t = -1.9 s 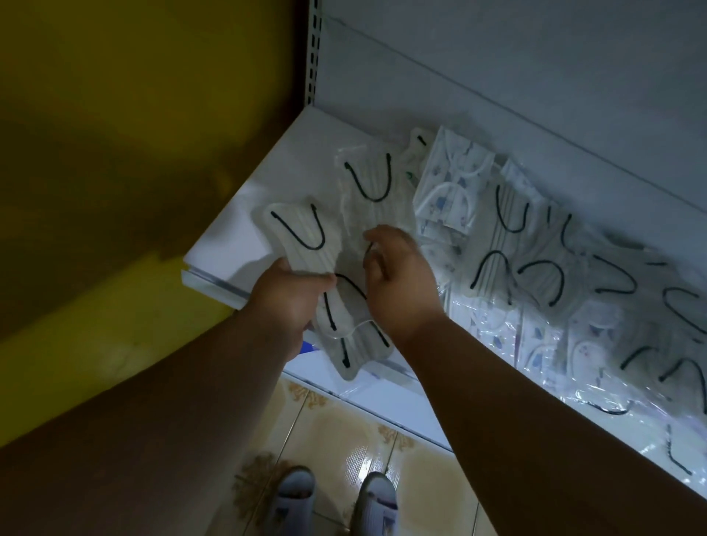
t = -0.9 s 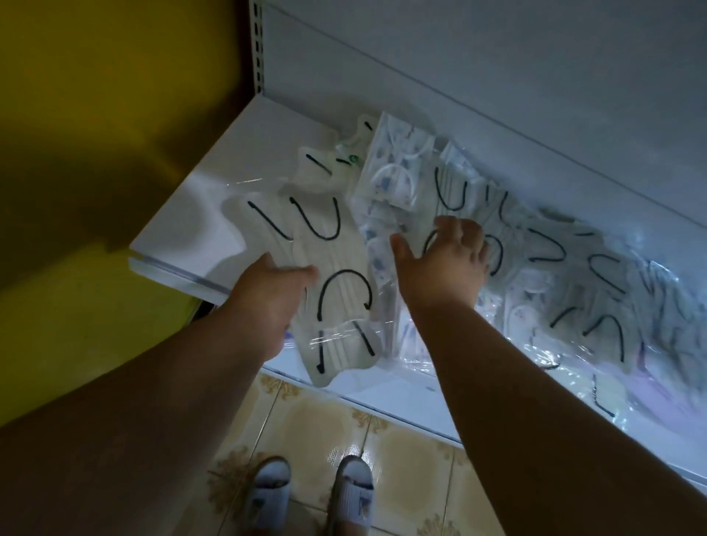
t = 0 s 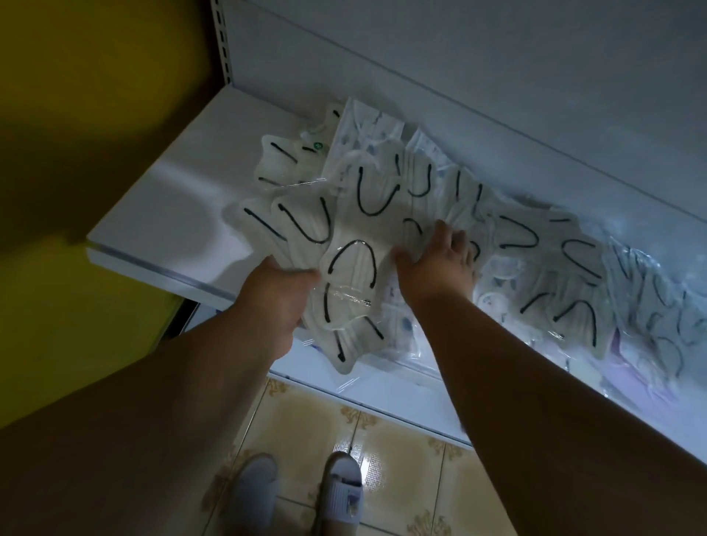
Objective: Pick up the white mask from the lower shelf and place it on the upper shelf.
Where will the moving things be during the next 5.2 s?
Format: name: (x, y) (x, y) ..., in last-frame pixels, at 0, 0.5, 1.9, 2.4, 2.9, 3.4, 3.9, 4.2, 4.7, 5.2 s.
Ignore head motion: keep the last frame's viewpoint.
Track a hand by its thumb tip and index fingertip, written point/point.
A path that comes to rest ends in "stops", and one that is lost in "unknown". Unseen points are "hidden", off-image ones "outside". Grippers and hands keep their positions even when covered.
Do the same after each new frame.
bunch of white masks with black ear loops: (337, 260) (309, 256) hidden hidden hidden hidden hidden hidden hidden hidden
left hand: (329, 269)/(311, 269) (295, 280)/(281, 273) unknown
right hand: (399, 249)/(437, 224) (425, 251)/(428, 235) unknown

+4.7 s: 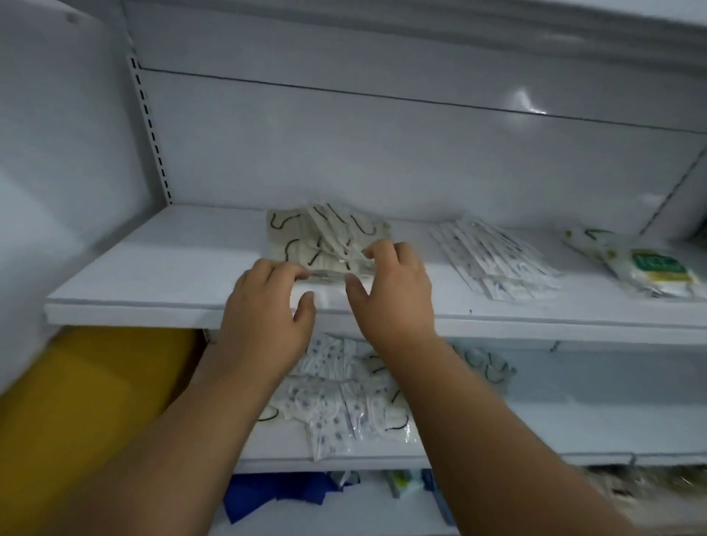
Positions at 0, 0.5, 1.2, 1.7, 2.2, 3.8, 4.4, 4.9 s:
bunch of white masks with black ear loops: (481, 383) (481, 383) (481, 383) (481, 383) (408, 389) (384, 410) (384, 408) (377, 413)
left hand: (308, 293)/(305, 272) (378, 433)/(380, 406) (469, 452)/(467, 435) (414, 422)/(409, 414) (393, 401)/(397, 406) unknown
right hand: (349, 273)/(366, 254) (445, 406)/(449, 391) (505, 439)/(506, 430) (435, 424)/(433, 403) (431, 403)/(419, 398) (397, 400)/(396, 390) (397, 420)/(398, 426) (390, 419)/(387, 403)

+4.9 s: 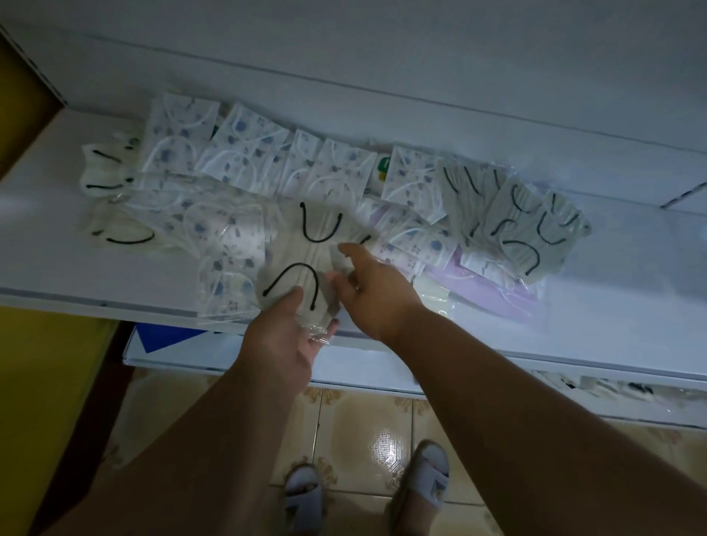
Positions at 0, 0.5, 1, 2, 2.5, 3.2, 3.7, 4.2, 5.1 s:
bunch of white masks with black ear loops: (309, 256) (376, 266) (448, 261) (511, 240) (516, 257) (506, 259) (488, 257) (482, 263) (534, 475)
left hand: (307, 286)/(308, 283) (356, 309)/(352, 284) (409, 286)/(396, 285) (467, 253)/(470, 262) (472, 293)/(460, 282) (469, 295)/(445, 292) (467, 294)/(441, 289) (462, 304)/(443, 291) (450, 505)/(482, 485)
right hand: (332, 269)/(339, 243) (373, 271)/(372, 273) (467, 251)/(489, 217) (456, 287)/(436, 274) (541, 253)/(541, 237) (565, 242)/(552, 246) (515, 261)/(526, 251) (610, 253)/(596, 244) (514, 465)/(497, 440)

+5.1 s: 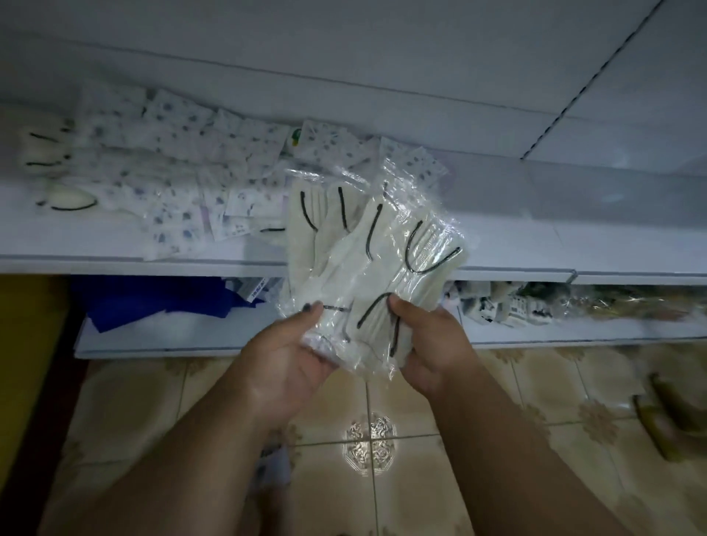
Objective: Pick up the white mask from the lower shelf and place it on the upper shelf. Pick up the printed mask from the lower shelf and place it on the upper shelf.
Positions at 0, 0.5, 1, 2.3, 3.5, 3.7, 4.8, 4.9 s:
bunch of white masks with black ear loops: (370, 271) outside hidden outside hidden hidden hidden hidden
left hand: (326, 305)/(351, 299) outside unknown
right hand: (384, 302)/(378, 296) outside/(463, 522) unknown

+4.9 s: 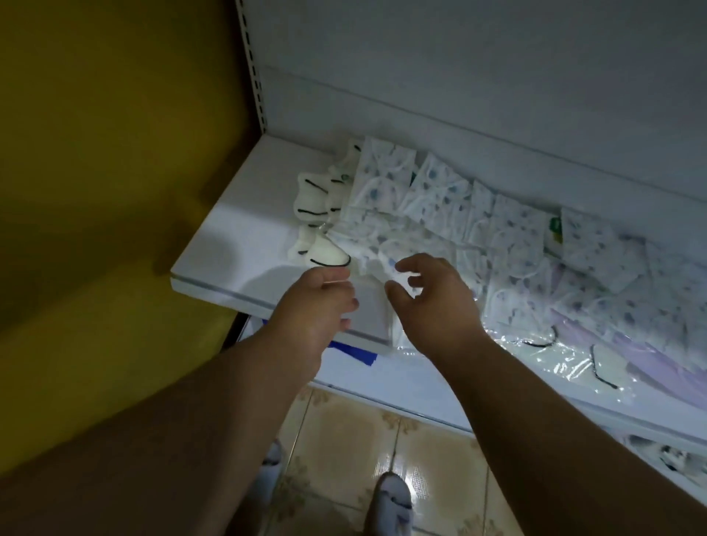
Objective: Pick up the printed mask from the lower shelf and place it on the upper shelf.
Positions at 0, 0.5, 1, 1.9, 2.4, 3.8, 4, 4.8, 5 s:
bunch of blue-printed masks: (379, 197) (379, 197) (375, 214) (344, 264) (344, 263) (363, 327) (374, 317) (419, 306) (417, 306)
left hand: (349, 289)/(350, 273) (340, 242)/(340, 232) (338, 236)/(335, 230) (339, 262)/(341, 256) (351, 265)/(335, 250) (360, 325)/(348, 310) (379, 325)/(367, 302) (430, 309)/(416, 294) (417, 306)/(414, 293)
right hand: (388, 279)/(394, 262) (353, 244)/(349, 220) (387, 240)/(391, 215) (384, 274)/(393, 250) (409, 257)/(412, 233) (400, 321)/(389, 317) (424, 315)/(416, 311) (504, 302)/(519, 272) (474, 308)/(509, 281)

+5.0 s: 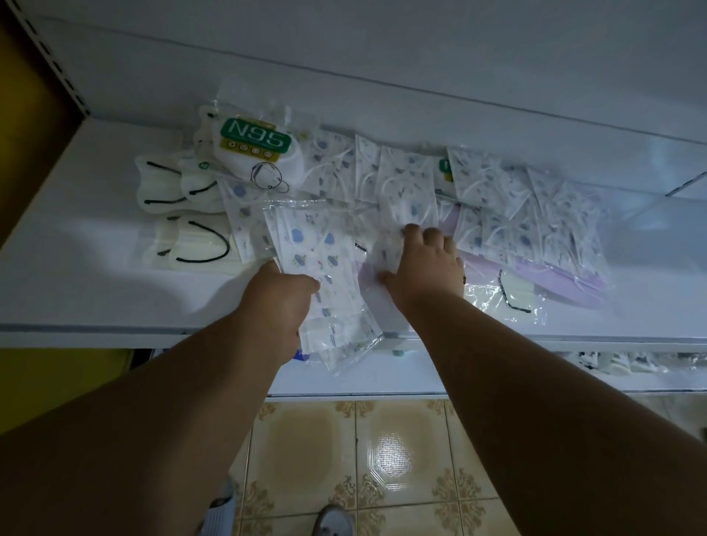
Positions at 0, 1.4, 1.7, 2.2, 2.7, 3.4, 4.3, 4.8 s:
bunch of blue-printed masks: (323, 282) outside hidden hidden hidden hidden outside outside
left hand: (317, 281)/(311, 268) outside unknown
right hand: (383, 268)/(411, 231) outside unknown

